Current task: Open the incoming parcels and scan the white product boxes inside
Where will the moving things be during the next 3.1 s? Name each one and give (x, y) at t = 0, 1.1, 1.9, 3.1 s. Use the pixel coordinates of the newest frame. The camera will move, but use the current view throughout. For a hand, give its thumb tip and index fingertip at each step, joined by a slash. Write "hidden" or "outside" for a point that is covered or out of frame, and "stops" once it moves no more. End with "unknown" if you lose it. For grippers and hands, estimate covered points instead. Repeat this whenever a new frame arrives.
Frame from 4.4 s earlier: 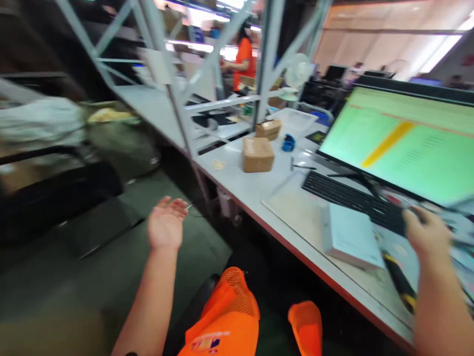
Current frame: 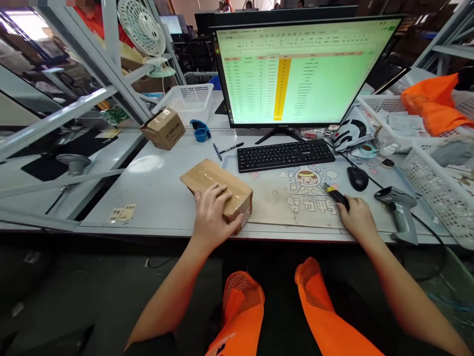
taped brown cardboard parcel: (218, 192) (218, 197) (233, 195) (236, 187)
black and yellow utility knife: (338, 197) (307, 184) (286, 222) (269, 219)
left hand: (240, 212)/(232, 197) (218, 221)/(219, 209) (217, 206)/(223, 190) (250, 216)/(239, 202)
right hand: (340, 204)/(345, 197) (307, 192)/(305, 181) (295, 229)/(289, 215) (276, 226)/(271, 210)

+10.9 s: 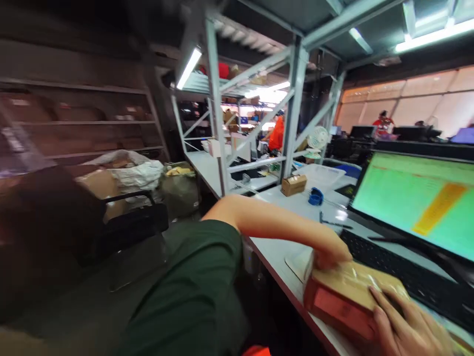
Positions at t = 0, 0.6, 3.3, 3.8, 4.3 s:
taped brown cardboard parcel: (354, 299) (376, 297) hidden hidden (369, 306)
left hand: (319, 262)/(327, 262) (336, 309)/(354, 284) unknown
right hand: (375, 306)/(372, 286) (355, 318)/(358, 295) unknown

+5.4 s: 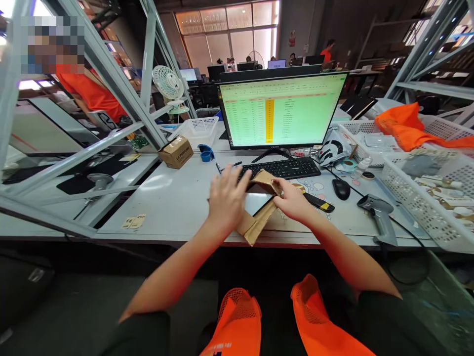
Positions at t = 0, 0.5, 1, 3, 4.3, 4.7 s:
taped brown cardboard parcel: (257, 206) (245, 240) (237, 219) (210, 237) hidden hidden
white product box: (256, 203) (248, 230) (236, 210) (220, 237) hidden (221, 193)
left hand: (244, 189)/(247, 170) (240, 202)/(228, 209) (238, 187)/(240, 174) (194, 238)/(217, 217) unknown
right hand: (276, 197)/(270, 181) (286, 213)/(282, 210) (256, 211)/(256, 184) (238, 257)/(247, 222) unknown

